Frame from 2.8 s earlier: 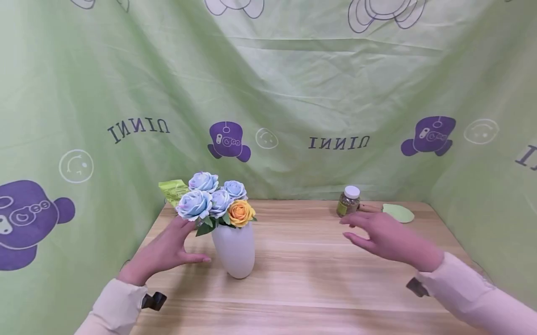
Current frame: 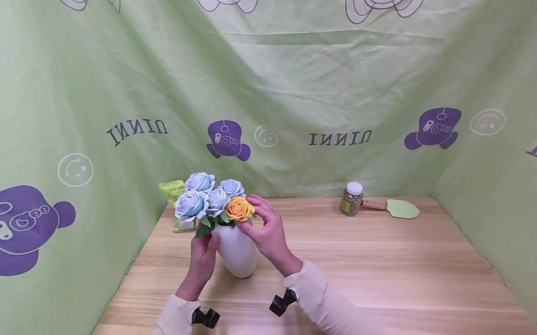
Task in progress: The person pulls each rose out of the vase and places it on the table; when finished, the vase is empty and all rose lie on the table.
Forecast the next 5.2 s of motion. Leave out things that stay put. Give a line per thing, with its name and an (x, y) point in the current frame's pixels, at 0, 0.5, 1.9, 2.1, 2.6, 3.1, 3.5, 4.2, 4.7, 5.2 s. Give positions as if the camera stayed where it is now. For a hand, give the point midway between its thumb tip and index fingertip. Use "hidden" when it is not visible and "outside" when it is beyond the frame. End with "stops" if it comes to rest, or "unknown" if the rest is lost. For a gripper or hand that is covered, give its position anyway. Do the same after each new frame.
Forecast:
orange rose: (239, 209) (243, 204) (244, 205) (245, 204) (243, 206) (239, 206) (239, 203) (243, 199) (250, 197) (263, 193)
right hand: (238, 215) (240, 209) (244, 210) (244, 210) (241, 209) (241, 207) (240, 205) (245, 202) (252, 199) (264, 197)

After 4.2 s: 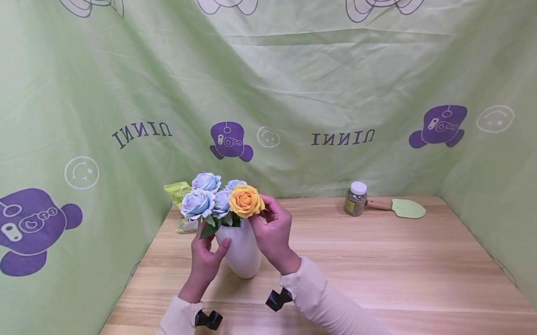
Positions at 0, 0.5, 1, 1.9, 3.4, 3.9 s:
orange rose: (246, 200) (253, 198) (266, 194) (286, 194) (333, 166) (373, 161)
right hand: (248, 203) (255, 200) (266, 198) (284, 195) (324, 168) (361, 158)

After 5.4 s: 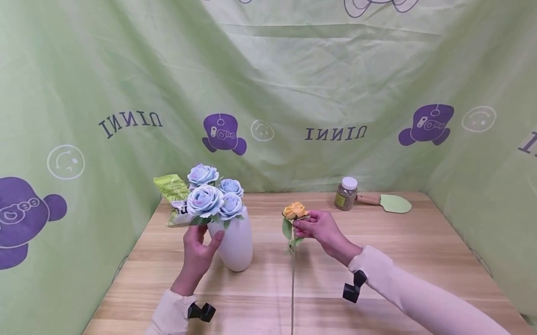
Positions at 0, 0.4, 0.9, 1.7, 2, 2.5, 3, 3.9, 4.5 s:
orange rose: (294, 211) (286, 216) (278, 220) (274, 222) (262, 224) (262, 224) (262, 224) (262, 224) hidden
right hand: (296, 222) (288, 227) (279, 231) (276, 233) (276, 232) (281, 225) (267, 199) (245, 196) (229, 213)

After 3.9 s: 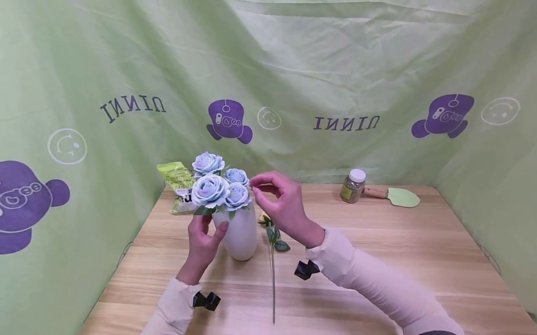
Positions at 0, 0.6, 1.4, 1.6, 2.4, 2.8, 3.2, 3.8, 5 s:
light blue rose: (237, 195) (234, 200) (239, 193) (241, 190) (245, 184) (246, 185) (243, 182) (248, 175) (269, 171)
right hand: (251, 188) (235, 206) (240, 196) (243, 193) (245, 188) (247, 189) (244, 186) (248, 179) (271, 175)

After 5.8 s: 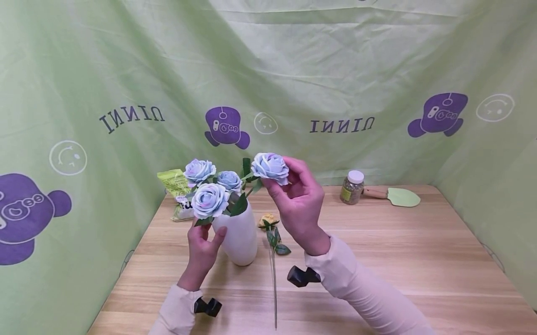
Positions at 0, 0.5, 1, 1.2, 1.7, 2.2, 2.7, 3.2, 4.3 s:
light blue rose: (270, 167) (285, 160) (303, 153) (307, 150) (330, 142) (357, 127) (335, 148) (304, 180) (289, 212)
right hand: (271, 171) (284, 162) (302, 154) (308, 151) (329, 142) (356, 128) (334, 149) (304, 183) (288, 216)

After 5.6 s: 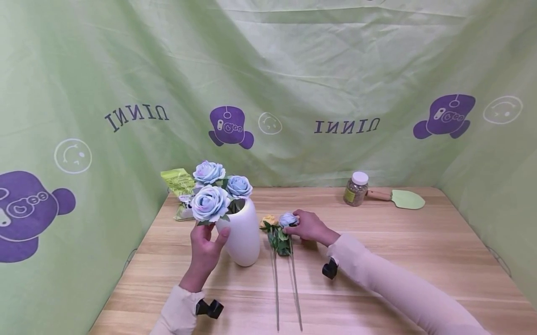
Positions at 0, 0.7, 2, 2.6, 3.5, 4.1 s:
right hand: (289, 224) (285, 196) (237, 190) (238, 189) (243, 181) (242, 180)

